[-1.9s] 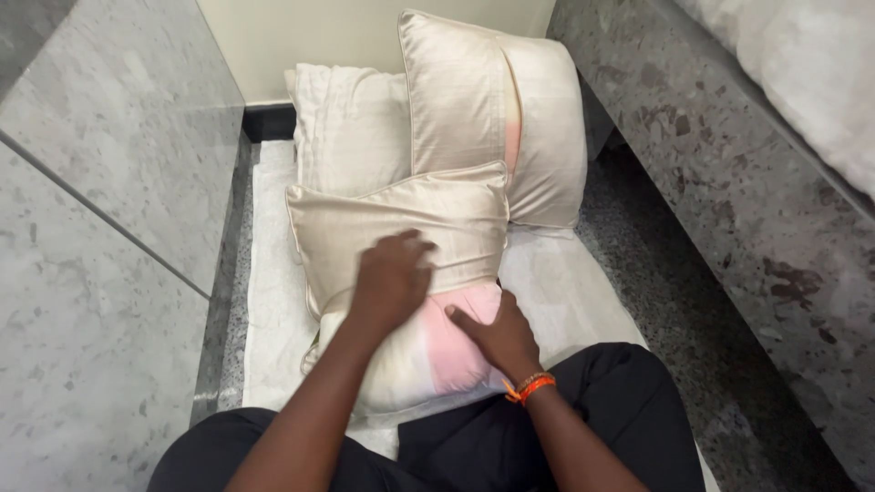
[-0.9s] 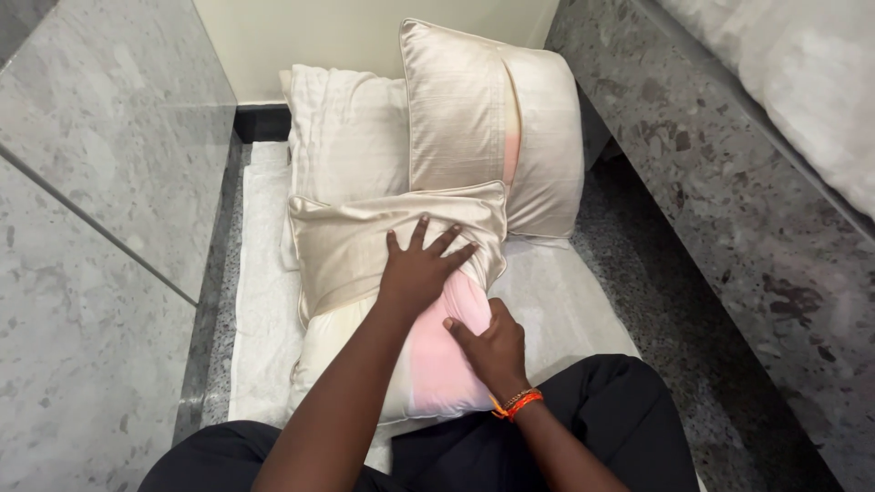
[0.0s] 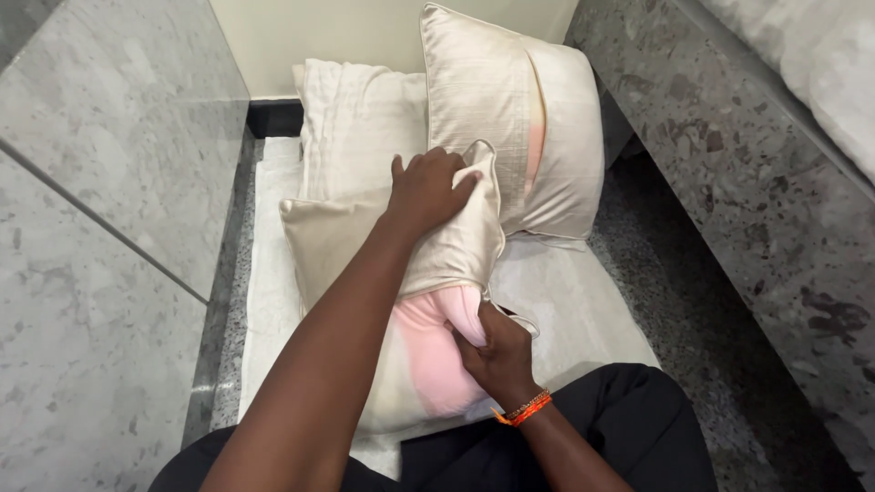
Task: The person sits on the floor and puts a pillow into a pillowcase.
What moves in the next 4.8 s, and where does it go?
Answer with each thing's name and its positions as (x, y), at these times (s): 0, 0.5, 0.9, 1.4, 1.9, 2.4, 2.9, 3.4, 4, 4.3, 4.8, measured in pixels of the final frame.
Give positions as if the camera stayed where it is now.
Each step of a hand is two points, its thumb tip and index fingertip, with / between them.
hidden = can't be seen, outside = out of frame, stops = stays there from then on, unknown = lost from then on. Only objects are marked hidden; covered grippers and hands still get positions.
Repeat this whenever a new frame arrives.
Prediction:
pink and white pillow: (410, 347) (414, 337) (414, 335) (417, 329) (425, 316) (412, 327) (400, 336) (409, 344) (416, 349) (422, 354) (416, 352)
cream satin pillowcase: (399, 241) (396, 241) (399, 239) (392, 223) (404, 211) (399, 215) (395, 217) (410, 220) (420, 222) (415, 221) (412, 218)
left hand: (479, 180)/(456, 154) (465, 156)/(460, 160) (494, 166)/(465, 149) (471, 114)/(465, 112) (479, 101)/(479, 94) (431, 178)/(414, 127) (317, 245)/(296, 272) (309, 251)/(319, 271) (308, 236)/(333, 265) (298, 233)/(324, 248) (291, 229)/(317, 246)
right hand: (449, 327)/(467, 321) (450, 314)/(469, 306) (450, 315)/(472, 311) (456, 312)/(472, 294) (462, 306)/(483, 298) (465, 304)/(487, 295) (376, 339)/(394, 295) (306, 362)/(360, 299) (347, 369)/(366, 331) (359, 371)/(366, 352) (359, 391)/(365, 361)

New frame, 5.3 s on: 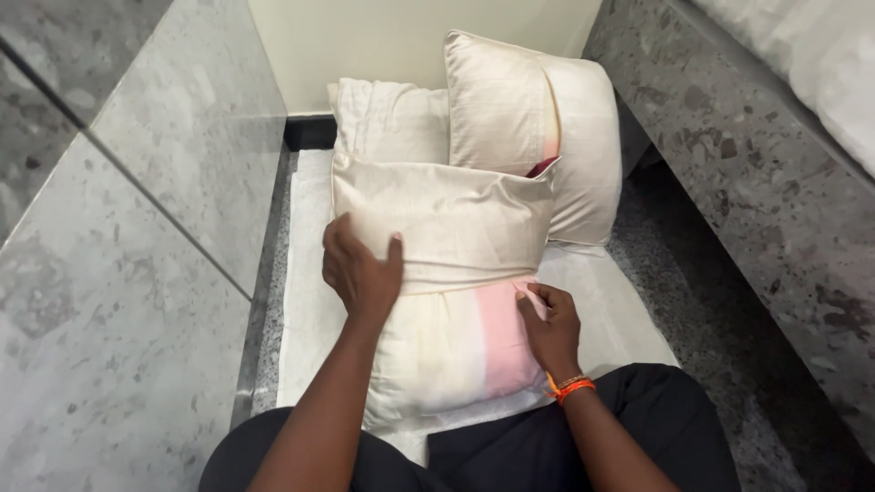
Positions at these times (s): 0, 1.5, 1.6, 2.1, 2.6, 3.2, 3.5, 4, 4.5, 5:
pink and white pillow: (451, 333) (439, 326) (439, 328) (439, 324) (442, 320) (430, 318) (436, 323) (436, 329) (446, 325) (453, 334)
cream satin pillowcase: (443, 224) (430, 227) (430, 226) (428, 226) (433, 225) (420, 222) (427, 224) (429, 228) stops
left hand: (398, 240)/(345, 217) (523, 333)/(522, 321) (521, 329)/(525, 320) (523, 320)/(529, 309) (531, 317)/(528, 315) (389, 276)/(389, 254) (360, 288)/(334, 245) (390, 273)/(326, 245) (360, 224)/(361, 260) (342, 213)/(353, 253)
right hand: (520, 297)/(532, 289) (523, 264)/(515, 262) (518, 259)/(515, 260) (524, 234)/(521, 244) (527, 219)/(522, 226) (409, 321)/(419, 290) (364, 352)/(382, 294) (338, 340)/(392, 294) (370, 351)/(408, 291) (400, 357)/(409, 300)

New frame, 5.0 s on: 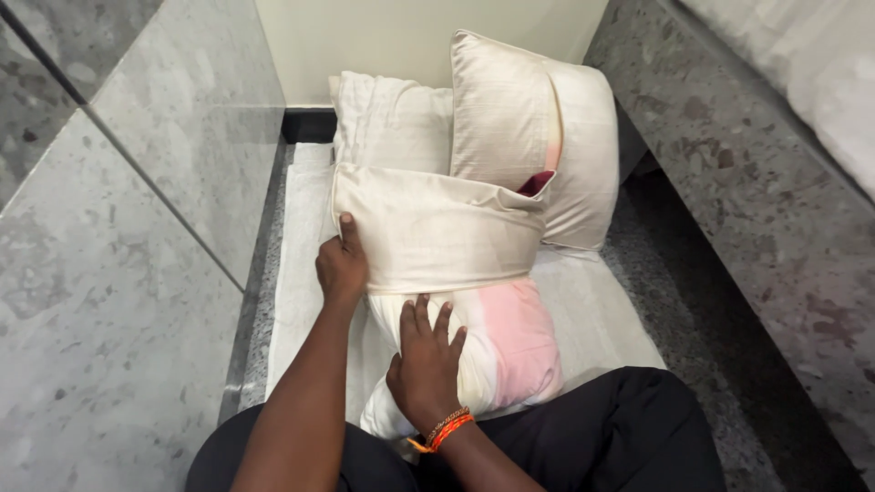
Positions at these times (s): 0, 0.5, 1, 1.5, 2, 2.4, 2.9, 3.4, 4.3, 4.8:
left hand: (350, 211)/(359, 252) (345, 215)/(353, 253) (360, 222)/(344, 239) (488, 284)/(469, 247) (539, 348)/(542, 308) (532, 314)/(533, 311) (551, 306)/(528, 314) (551, 310)/(524, 324) (549, 321)/(528, 324) (491, 294)/(490, 281)
right hand: (405, 358)/(415, 301) (400, 366)/(412, 316) (511, 292)/(515, 283) (534, 269)/(534, 261) (529, 252)/(525, 258) (530, 249)/(527, 253) (527, 210)/(530, 228) (524, 200)/(523, 212) (530, 224)/(532, 236) (500, 291)/(514, 281)

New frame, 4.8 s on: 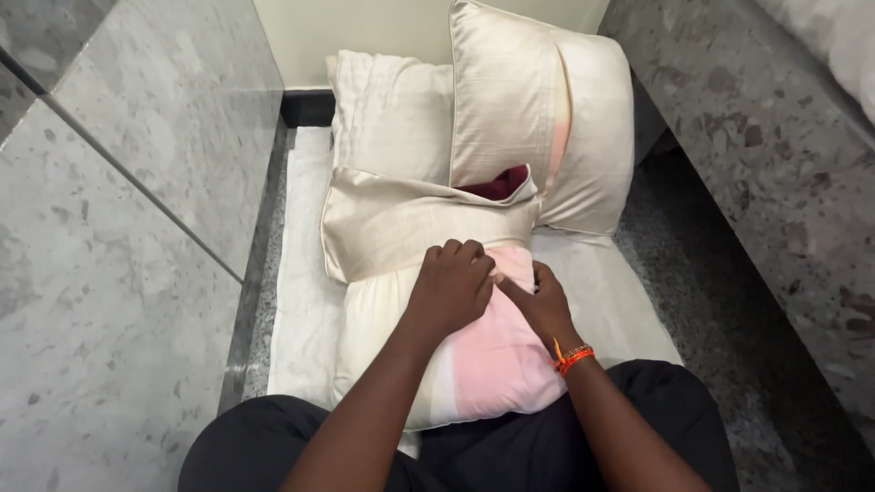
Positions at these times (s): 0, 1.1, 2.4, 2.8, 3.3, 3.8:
cream satin pillowcase: (427, 219) (440, 207) (441, 209) (447, 202) (440, 208) (441, 211)
left hand: (489, 285)/(488, 271) (468, 141)/(464, 137) (355, 236)/(349, 252) (355, 247)/(348, 256) (352, 242)/(346, 245) (341, 232)/(337, 234)
right hand: (501, 280)/(516, 268) (520, 281)/(514, 257) (363, 306)/(379, 286) (359, 314)/(383, 265) (382, 313)/(388, 305) (387, 323)/(392, 320)

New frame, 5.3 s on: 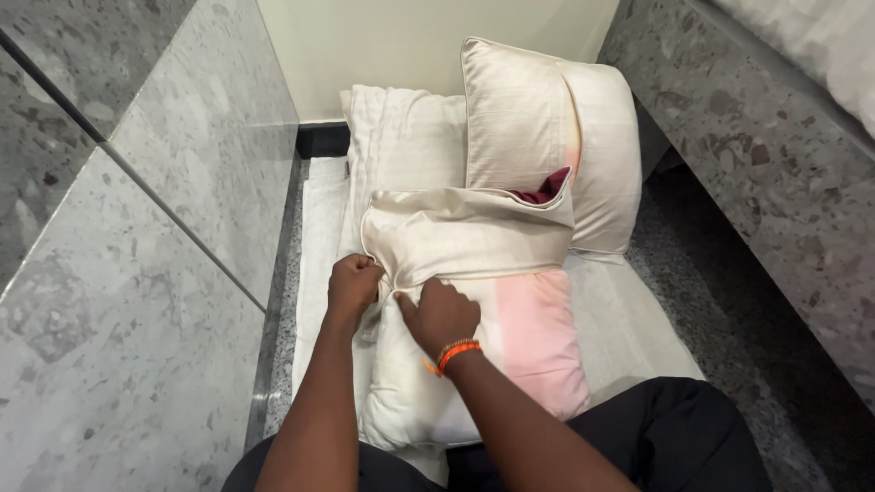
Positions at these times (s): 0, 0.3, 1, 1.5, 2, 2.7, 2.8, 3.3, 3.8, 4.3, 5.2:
cream satin pillowcase: (468, 235) (467, 235) (471, 240) (469, 241) (471, 240) (469, 233) (472, 233) (464, 238) (458, 239) (449, 242) (452, 242)
left hand: (382, 270)/(381, 272) (379, 263)/(374, 264) (372, 262)/(368, 262) (371, 260)/(365, 261) (372, 262)/(367, 261) (454, 269)/(446, 247) (481, 285)/(472, 259) (541, 319)/(545, 274) (553, 318)/(559, 282) (550, 299)/(548, 293) (557, 305)/(551, 306)
right hand: (395, 303)/(430, 302) (412, 305)/(427, 320) (415, 319)/(432, 340) (417, 322)/(434, 344) (416, 323)/(433, 341) (560, 270)/(572, 259) (560, 264)/(558, 254) (566, 250)/(543, 246) (564, 241)/(538, 237) (547, 221)/(548, 242) (556, 215)/(539, 237)

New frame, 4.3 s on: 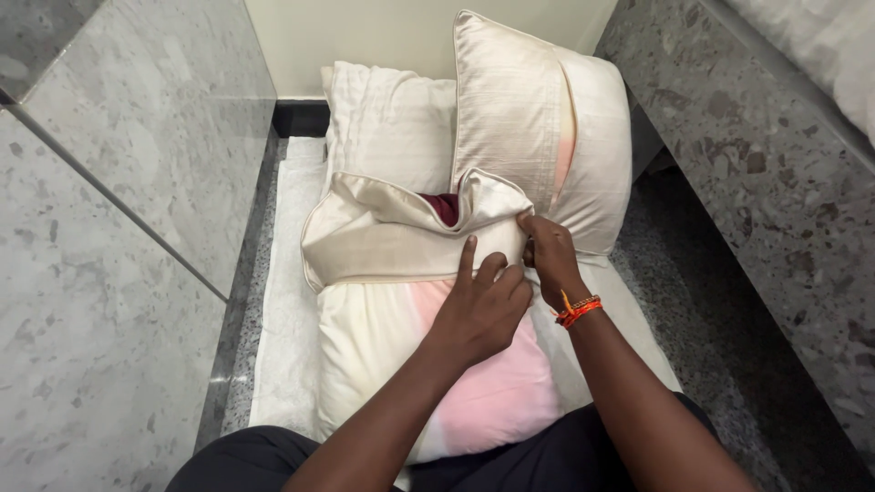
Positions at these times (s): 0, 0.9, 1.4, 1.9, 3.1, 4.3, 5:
left hand: (521, 300)/(518, 294) (527, 307)/(521, 308) (527, 311)/(522, 309) (519, 306)/(519, 301) (529, 308)/(518, 310) (543, 320)/(521, 322) (509, 324)/(504, 300)
right hand: (523, 216)/(523, 238) (533, 210)/(515, 232) (529, 230)/(516, 234) (517, 218)/(512, 220) (509, 219)/(501, 225) (511, 228)/(502, 240) (500, 265)/(509, 277)

